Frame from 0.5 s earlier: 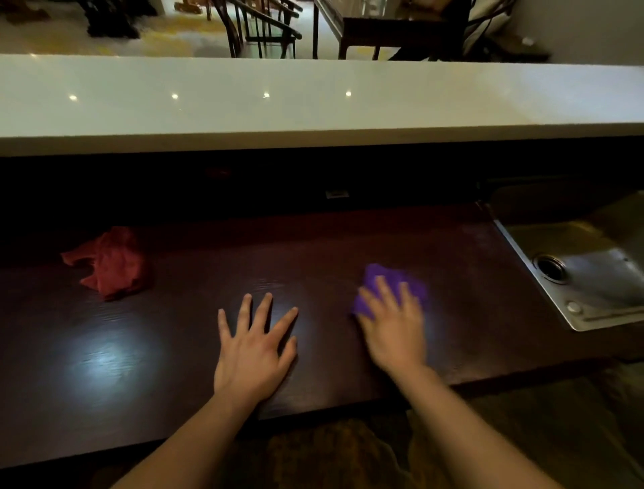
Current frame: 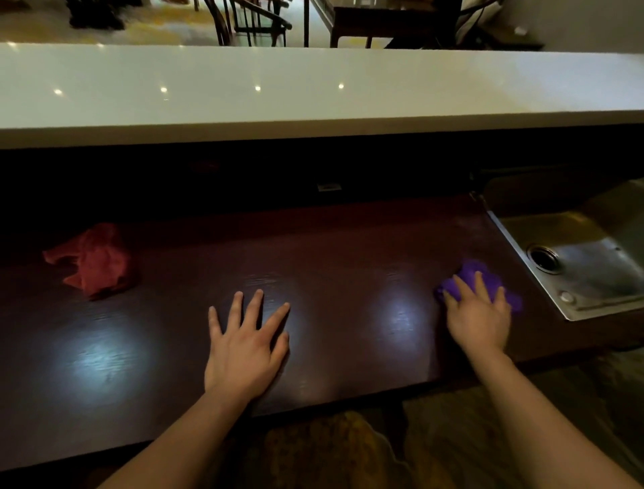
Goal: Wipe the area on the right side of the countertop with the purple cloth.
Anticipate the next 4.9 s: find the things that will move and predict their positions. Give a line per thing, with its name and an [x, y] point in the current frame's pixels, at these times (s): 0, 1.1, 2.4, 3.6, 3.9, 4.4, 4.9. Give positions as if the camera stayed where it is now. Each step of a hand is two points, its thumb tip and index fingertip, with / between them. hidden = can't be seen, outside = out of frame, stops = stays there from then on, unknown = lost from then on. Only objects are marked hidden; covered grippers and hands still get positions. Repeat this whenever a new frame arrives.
purple cloth: [478, 287] [447, 238] [276, 254] [234, 335] [279, 265] [253, 293] [360, 309]
left hand: [285, 330]/[284, 301] [346, 323]/[337, 292] [346, 327]/[336, 298] [155, 349]/[151, 317] [156, 350]/[145, 312] [146, 350]/[146, 315] [184, 341]/[175, 306]
right hand: [448, 296]/[456, 279] [417, 247]/[421, 230] [282, 276]/[260, 261] [228, 387]/[204, 355] [253, 290]/[255, 266] [262, 320]/[239, 300] [363, 348]/[345, 318]

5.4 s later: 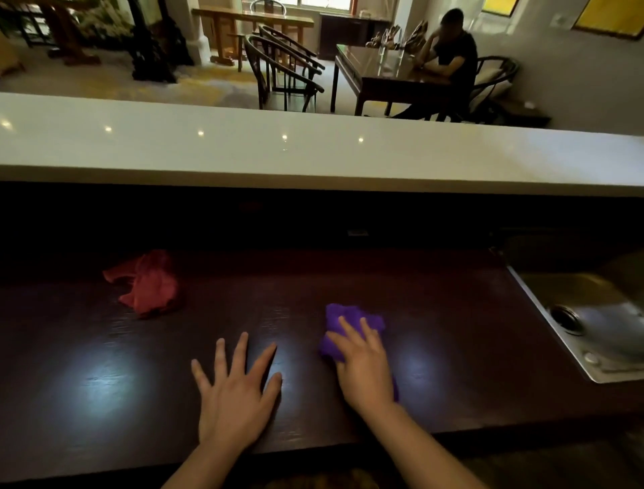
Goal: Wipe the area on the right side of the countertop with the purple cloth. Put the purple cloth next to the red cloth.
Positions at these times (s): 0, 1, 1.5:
purple cloth: [352, 332] [114, 301] [90, 310]
left hand: [277, 372]/[271, 339] [57, 397]/[56, 364] [44, 363]/[38, 332]
right hand: [337, 359]/[327, 331] [140, 322]/[103, 303] [56, 366]/[62, 316]

